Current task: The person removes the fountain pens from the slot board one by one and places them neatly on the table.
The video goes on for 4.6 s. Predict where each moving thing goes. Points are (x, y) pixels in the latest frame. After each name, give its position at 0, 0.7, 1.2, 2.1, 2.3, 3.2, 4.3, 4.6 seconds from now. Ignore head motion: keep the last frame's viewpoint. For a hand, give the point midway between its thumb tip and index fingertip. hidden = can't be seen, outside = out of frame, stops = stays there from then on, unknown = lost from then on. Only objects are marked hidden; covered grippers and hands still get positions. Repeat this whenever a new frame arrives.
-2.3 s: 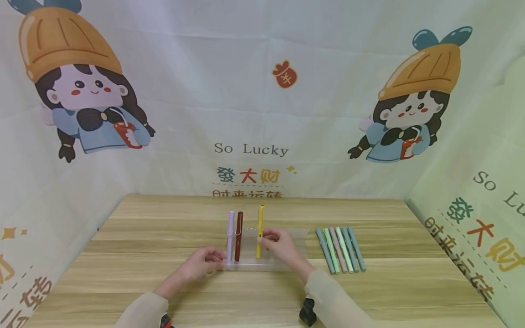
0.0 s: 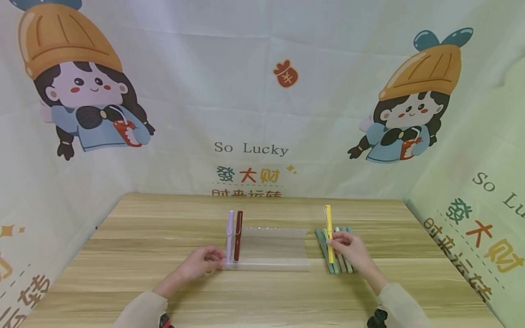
yellow fountain pen: (330, 234) (351, 236) (363, 238) (364, 246) (364, 246) (362, 247) stops
right hand: (318, 233) (338, 234) (350, 236) (352, 244) (352, 244) (351, 245) (350, 243) (350, 240)

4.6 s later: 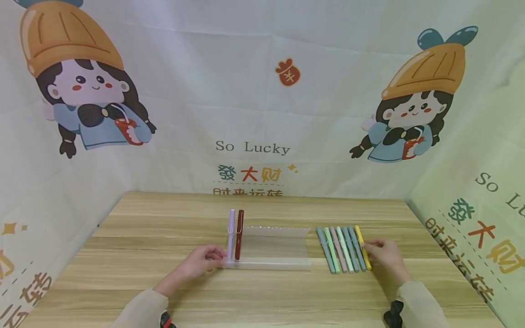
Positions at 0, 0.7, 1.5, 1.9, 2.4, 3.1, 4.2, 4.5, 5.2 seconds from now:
right hand: (352, 239) (324, 236) (290, 236) (276, 235) (262, 234) (247, 234) (234, 236) (233, 236) (236, 230)

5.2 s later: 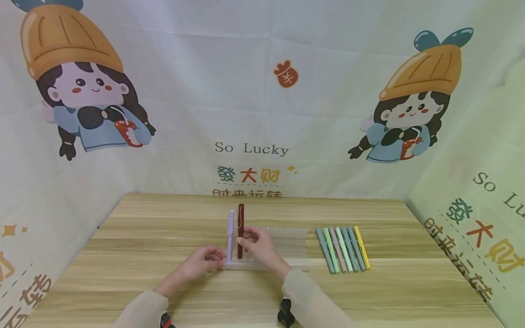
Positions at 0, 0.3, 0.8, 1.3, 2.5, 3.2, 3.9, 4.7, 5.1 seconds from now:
dark red fountain pen: (240, 231) (247, 231) (263, 232) (281, 233) (329, 228) (362, 233) (376, 242) (373, 251) (371, 250)
right hand: (235, 231) (241, 230) (256, 231) (272, 232) (317, 225) (347, 227) (361, 236) (357, 246) (357, 244)

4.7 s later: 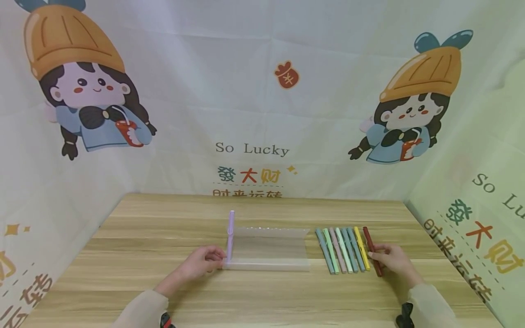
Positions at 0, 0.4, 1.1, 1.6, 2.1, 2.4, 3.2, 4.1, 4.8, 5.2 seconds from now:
right hand: (357, 246) (357, 245) (356, 243) (357, 242) (349, 238) (335, 239) (298, 240) (261, 238) (239, 237) (234, 233)

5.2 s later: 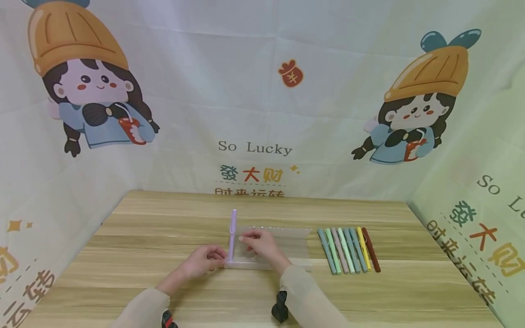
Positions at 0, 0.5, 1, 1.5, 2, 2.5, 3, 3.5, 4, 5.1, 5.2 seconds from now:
lavender fountain pen: (232, 235) (232, 235) (232, 235) (233, 234) (237, 233) (245, 233) (260, 230) (286, 228) (311, 229) (354, 240) (358, 242)
right hand: (236, 232) (231, 230) (229, 231) (228, 231) (232, 227) (241, 226) (254, 225) (278, 222) (301, 222) (341, 232) (345, 233)

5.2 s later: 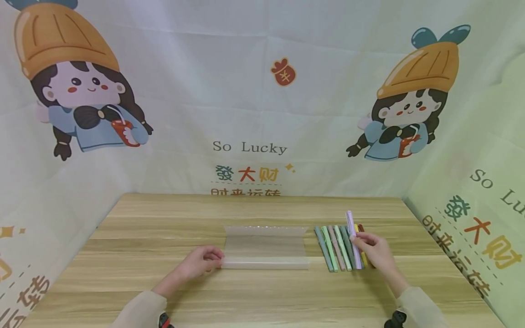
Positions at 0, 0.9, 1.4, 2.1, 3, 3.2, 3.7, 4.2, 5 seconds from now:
lavender fountain pen: (354, 240) (379, 243) (381, 248) (376, 248) stops
right hand: (341, 230) (364, 233) (365, 237) stops

